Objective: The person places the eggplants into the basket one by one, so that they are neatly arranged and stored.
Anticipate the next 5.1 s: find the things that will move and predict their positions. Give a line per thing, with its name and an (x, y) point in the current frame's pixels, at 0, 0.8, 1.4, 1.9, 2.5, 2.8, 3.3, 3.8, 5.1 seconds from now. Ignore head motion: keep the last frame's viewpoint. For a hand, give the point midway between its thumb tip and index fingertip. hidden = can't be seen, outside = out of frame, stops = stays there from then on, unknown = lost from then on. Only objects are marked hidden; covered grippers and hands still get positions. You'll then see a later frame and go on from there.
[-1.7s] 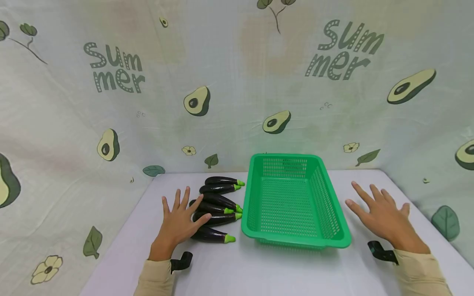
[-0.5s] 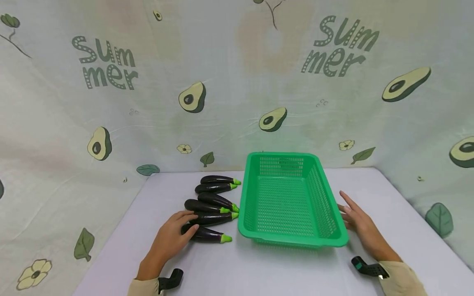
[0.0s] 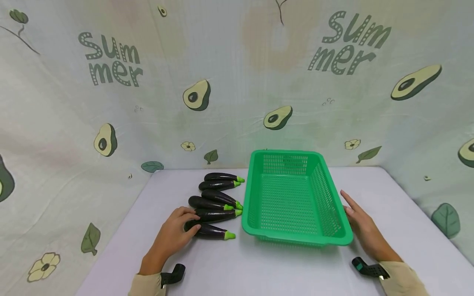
dark purple eggplant with green stem: (210, 232) (209, 232) (208, 231) (207, 232) (204, 223) (205, 220) (214, 206) (222, 194) (246, 176)
left hand: (199, 227) (198, 231) (199, 234) (200, 236) (197, 227) (199, 225) (209, 213) (216, 202) (244, 181)

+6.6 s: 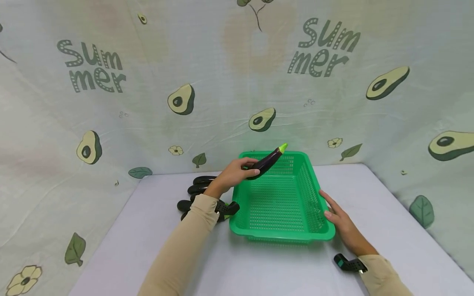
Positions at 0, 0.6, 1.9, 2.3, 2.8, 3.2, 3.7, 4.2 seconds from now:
dark purple eggplant with green stem: (264, 165) (269, 168) (276, 171) (274, 173) (273, 173) (273, 173) (272, 174) (276, 181)
left hand: (261, 167) (268, 169) (273, 172) (273, 175) (271, 175) stops

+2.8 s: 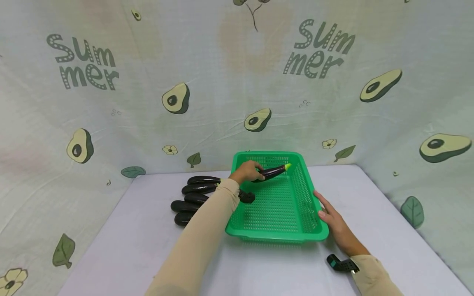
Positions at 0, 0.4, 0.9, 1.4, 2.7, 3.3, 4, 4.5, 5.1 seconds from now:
left hand: (266, 175) (267, 175) (266, 175) (265, 172) (253, 174) (234, 187) (219, 195) (211, 197) (205, 202)

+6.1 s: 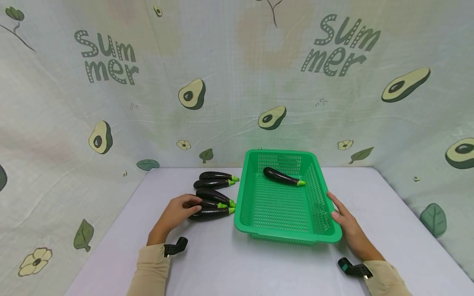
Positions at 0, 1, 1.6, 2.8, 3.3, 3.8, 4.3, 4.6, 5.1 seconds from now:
dark purple eggplant with green stem: (209, 214) (209, 215) (208, 215) (206, 205) (208, 202) (209, 197) (212, 194) (218, 194) (223, 189)
left hand: (201, 207) (204, 215) (204, 217) (199, 209) (202, 206) (204, 202) (206, 199) (211, 199) (217, 194)

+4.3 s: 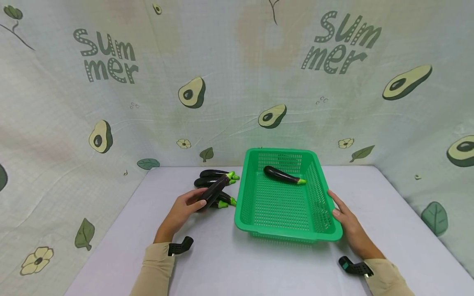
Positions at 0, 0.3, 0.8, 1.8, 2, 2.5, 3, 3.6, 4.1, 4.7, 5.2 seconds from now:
dark purple eggplant with green stem: (212, 192) (218, 192) (223, 188) (241, 165) (241, 162) (251, 161) (264, 159) (269, 157) (271, 161) (274, 161) (276, 169)
left hand: (206, 198) (211, 197) (217, 193) (236, 169) (238, 166) (246, 165) (259, 162) (265, 159) (268, 161) (270, 163) (273, 169)

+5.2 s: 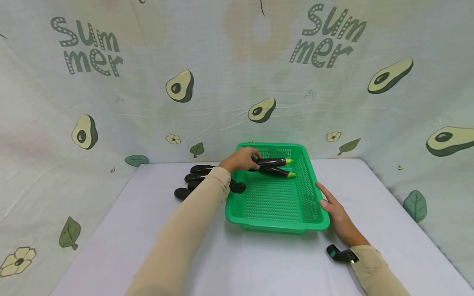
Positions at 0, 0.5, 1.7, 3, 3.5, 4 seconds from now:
dark purple eggplant with green stem: (266, 164) (270, 169) (268, 175) stops
left hand: (263, 164) (267, 168) (268, 174) (271, 169) (271, 171) (269, 166)

